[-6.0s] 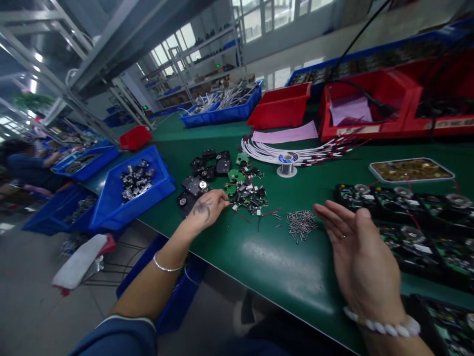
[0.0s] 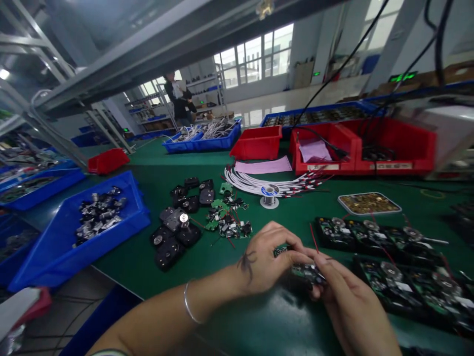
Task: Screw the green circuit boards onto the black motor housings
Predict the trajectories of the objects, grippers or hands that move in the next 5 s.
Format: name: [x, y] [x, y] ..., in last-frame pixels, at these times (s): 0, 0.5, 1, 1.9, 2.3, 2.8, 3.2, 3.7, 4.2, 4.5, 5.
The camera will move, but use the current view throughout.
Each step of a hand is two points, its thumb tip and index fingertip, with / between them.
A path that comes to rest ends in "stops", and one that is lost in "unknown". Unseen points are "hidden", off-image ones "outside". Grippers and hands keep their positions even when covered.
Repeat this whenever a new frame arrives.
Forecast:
green circuit board with red wire: [304, 269] [313, 278] [312, 261] [312, 261] [315, 259] [313, 262] [314, 276] [315, 284] [319, 272] [320, 278] [320, 265]
left hand: [311, 257]/[305, 258] [317, 265]/[318, 265] [329, 282]/[317, 271] [264, 250]/[263, 256] [270, 258]/[274, 262] [287, 243]/[287, 246] [309, 267]/[320, 263] [308, 271]/[326, 276] [326, 291]/[318, 276] [331, 295]/[318, 280] [269, 247]/[268, 253]
right hand: [312, 255]/[300, 250] [319, 254]/[303, 259] [324, 251]/[308, 248] [324, 252]/[313, 252] [324, 251]/[313, 252] [325, 252]/[311, 250] [319, 255]/[308, 259] [318, 257]/[306, 267] [326, 254]/[316, 258] [320, 256]/[312, 261] [331, 253]/[317, 252]

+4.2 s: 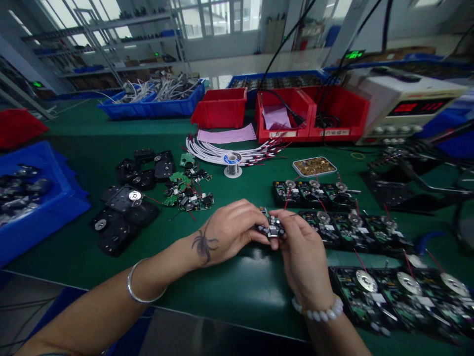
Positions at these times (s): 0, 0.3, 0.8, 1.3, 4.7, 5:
left hand: [274, 240]/[269, 229] [277, 242]/[269, 232] [231, 212]/[231, 217] [259, 223]/[264, 220] unknown

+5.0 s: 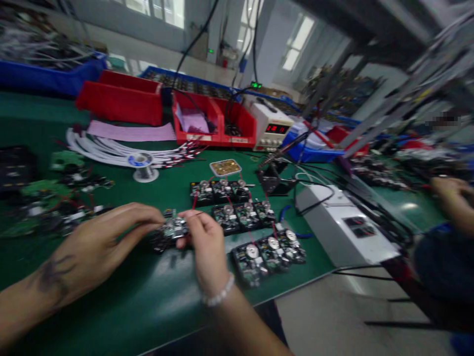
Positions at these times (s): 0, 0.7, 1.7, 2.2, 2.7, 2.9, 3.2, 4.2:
green circuit board with red wire: [170, 230] [150, 229] [140, 234] [149, 228] [148, 221] [146, 227] [114, 201] [114, 202]
black motor housing: outside outside [6, 158] [76, 155] [129, 207] [126, 198] [126, 198] [116, 210]
left hand: [159, 228]/[165, 224] [160, 224]/[169, 222] [28, 167]/outside [87, 164]/[70, 152] [157, 240]/[160, 193] [170, 239]/[173, 220] [146, 210]/[142, 199] [129, 210]/[130, 197]
right hand: [188, 212]/[180, 218] [184, 208]/[179, 212] [177, 209]/[171, 211] [180, 207]/[176, 212] [180, 207]/[177, 206] [177, 208]/[174, 210] [178, 209]/[180, 200] [173, 213]/[173, 213]

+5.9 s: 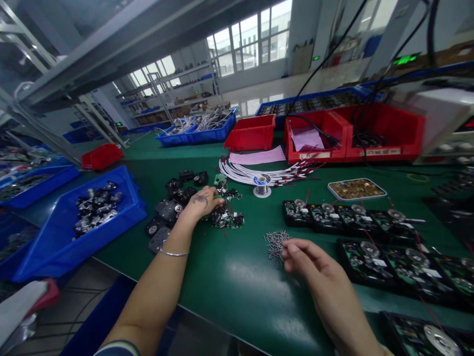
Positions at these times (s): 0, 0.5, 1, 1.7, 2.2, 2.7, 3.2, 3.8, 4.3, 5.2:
green circuit board with red wire: [219, 195] [220, 185] [301, 230] [300, 237] [301, 247] [299, 241] [290, 251] [295, 244] [293, 245] [291, 254]
left hand: [222, 198]/[217, 196] [216, 179]/[207, 182] [298, 243]/[292, 225] [296, 245]/[297, 232] [303, 264]/[306, 234] [266, 230]/[265, 237] [289, 241]/[292, 239] [268, 246]/[266, 246] [274, 220]/[285, 217] [291, 244]/[296, 247]
right hand: [288, 241]/[282, 243] [287, 241]/[281, 244] [301, 235]/[295, 227] [304, 238]/[298, 225] [312, 235]/[309, 236] [308, 235]/[302, 234] [299, 236]/[292, 239] [306, 234]/[299, 236] [304, 236]/[297, 239] [299, 237]/[293, 244]

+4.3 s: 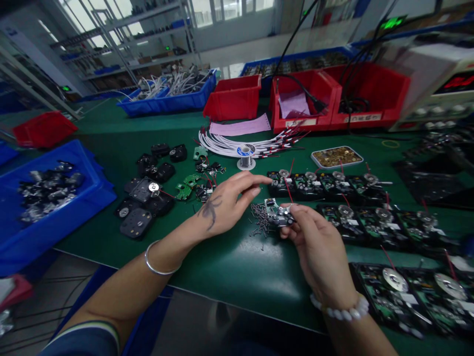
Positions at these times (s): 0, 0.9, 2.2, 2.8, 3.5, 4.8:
left hand: [259, 190]/[271, 185] [276, 212]/[282, 215] [277, 214]/[278, 215] [282, 214]/[279, 212] [252, 210]/[250, 213] [171, 203]/[154, 202]

